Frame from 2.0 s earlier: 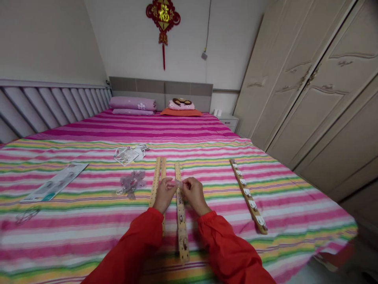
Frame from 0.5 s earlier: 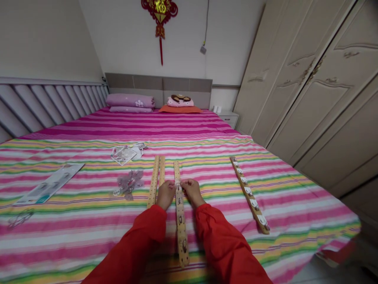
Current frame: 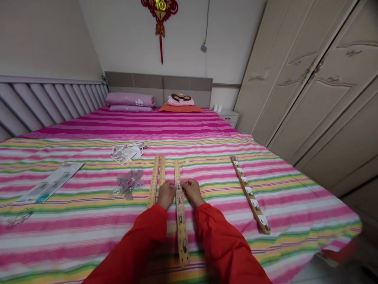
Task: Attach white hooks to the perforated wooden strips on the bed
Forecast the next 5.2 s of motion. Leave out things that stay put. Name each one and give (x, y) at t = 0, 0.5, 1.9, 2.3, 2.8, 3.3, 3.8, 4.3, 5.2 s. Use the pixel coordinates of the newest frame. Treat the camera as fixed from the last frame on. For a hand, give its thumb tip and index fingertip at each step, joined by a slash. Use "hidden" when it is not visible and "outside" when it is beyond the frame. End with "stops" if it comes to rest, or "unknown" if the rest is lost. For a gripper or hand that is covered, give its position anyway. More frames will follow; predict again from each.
perforated wooden strip with clear hooks: (181, 213) (181, 213) (180, 214) (180, 226) stops
clear adhesive hook: (178, 185) (178, 185) (178, 188) (178, 199) stops
left hand: (175, 188)/(176, 186) (175, 187)/(178, 181) (178, 189)/(182, 188) (177, 196)/(181, 199) (146, 187)/(148, 183) (126, 185)/(126, 186) (122, 188)/(121, 189) (115, 195)/(114, 196) (121, 196)/(119, 196)
right hand: (181, 182)/(183, 184) (181, 183)/(179, 179) (181, 187)/(180, 197) (181, 198)/(183, 209) (183, 198)/(180, 207) unknown

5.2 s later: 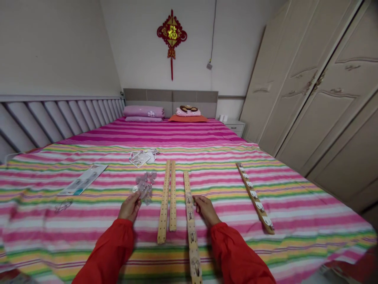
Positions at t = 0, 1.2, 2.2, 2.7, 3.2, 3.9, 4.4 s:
clear adhesive hook: hidden (157, 188) (160, 189) (165, 186) (178, 184) (187, 195) (188, 195)
left hand: (140, 193)/(139, 192) (142, 196)/(139, 194) (154, 191)/(155, 191) (155, 191)/(155, 195) (157, 190)/(157, 191) (183, 198)/(185, 191) (184, 189)/(181, 187)
right hand: (194, 196)/(192, 199) (163, 185)/(163, 189) (166, 186)/(165, 189) (172, 183)/(172, 187) (183, 180)/(183, 185) (189, 190)/(192, 196) (193, 194)/(194, 197)

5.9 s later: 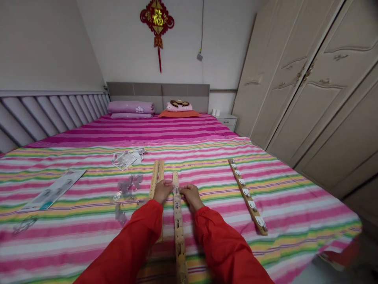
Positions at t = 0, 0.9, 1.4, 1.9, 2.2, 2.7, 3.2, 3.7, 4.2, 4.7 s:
clear adhesive hook: (141, 203) (141, 203) (141, 203) (141, 203) (141, 203) (142, 201) (148, 198) (162, 201) (167, 203) (173, 201)
left hand: (175, 186)/(172, 182) (173, 187)/(174, 185) (175, 188)/(178, 191) (177, 189)/(178, 192) (177, 190)/(177, 189) (140, 202)/(142, 201) (147, 199)/(147, 197) (165, 200)/(163, 200) (168, 203)/(167, 203) (174, 203)/(172, 204)
right hand: (179, 189)/(180, 189) (178, 190)/(181, 191) (177, 190)/(175, 186) (176, 190)/(172, 185) (179, 186)/(177, 183) (182, 186)/(182, 189) (182, 190)/(182, 192) (161, 214)/(166, 188) (166, 215)/(167, 192) (176, 195)/(176, 198)

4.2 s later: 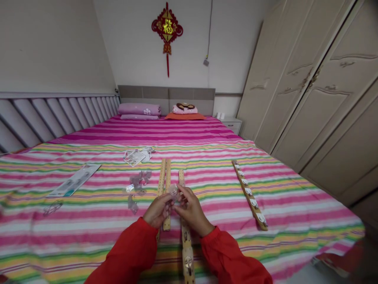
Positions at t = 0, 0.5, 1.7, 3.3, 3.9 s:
clear adhesive hook: (175, 195) (181, 193) (181, 174) stops
left hand: (177, 195)/(176, 195) (182, 195)/(180, 196) (179, 176)/(179, 175) (180, 177)/(184, 177) (160, 185)/(160, 180)
right hand: (175, 205)/(176, 184) (184, 187)/(183, 191) (184, 173)/(182, 173) (182, 177)/(179, 172) (193, 187)/(192, 187)

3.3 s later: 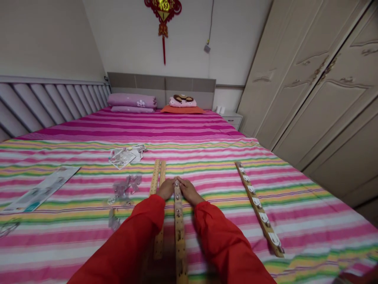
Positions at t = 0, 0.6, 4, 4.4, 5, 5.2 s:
perforated wooden strip with clear hooks: (180, 230) (180, 230) (254, 210) (253, 211) stops
left hand: (176, 183)/(180, 182) (147, 201)/(149, 191) unknown
right hand: (178, 182)/(175, 176) (191, 199)/(190, 198) (279, 256)/(278, 255) (284, 260)/(284, 256) (199, 275)/(199, 283) (169, 263)/(168, 273)

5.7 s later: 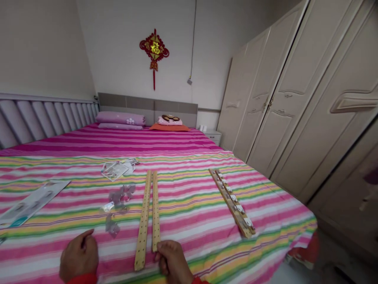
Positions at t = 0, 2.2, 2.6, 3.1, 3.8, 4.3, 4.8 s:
bare perforated wooden strip: (155, 210) (164, 209) stops
clear adhesive hook: (113, 230) (122, 231) (153, 253) (163, 262) (168, 267) (168, 257) (167, 240)
left hand: (90, 235)/(93, 230) (117, 231)/(115, 233) (148, 247)/(145, 254) (166, 272)/(161, 236) (163, 262)/(164, 256) (167, 261)/(162, 265) (164, 242)/(164, 241)
right hand: (158, 241)/(156, 251) (171, 254)/(172, 266) (165, 252)/(165, 253) (172, 263)/(174, 272) (173, 266)/(178, 269) (173, 250)/(174, 254) (170, 229)/(172, 232)

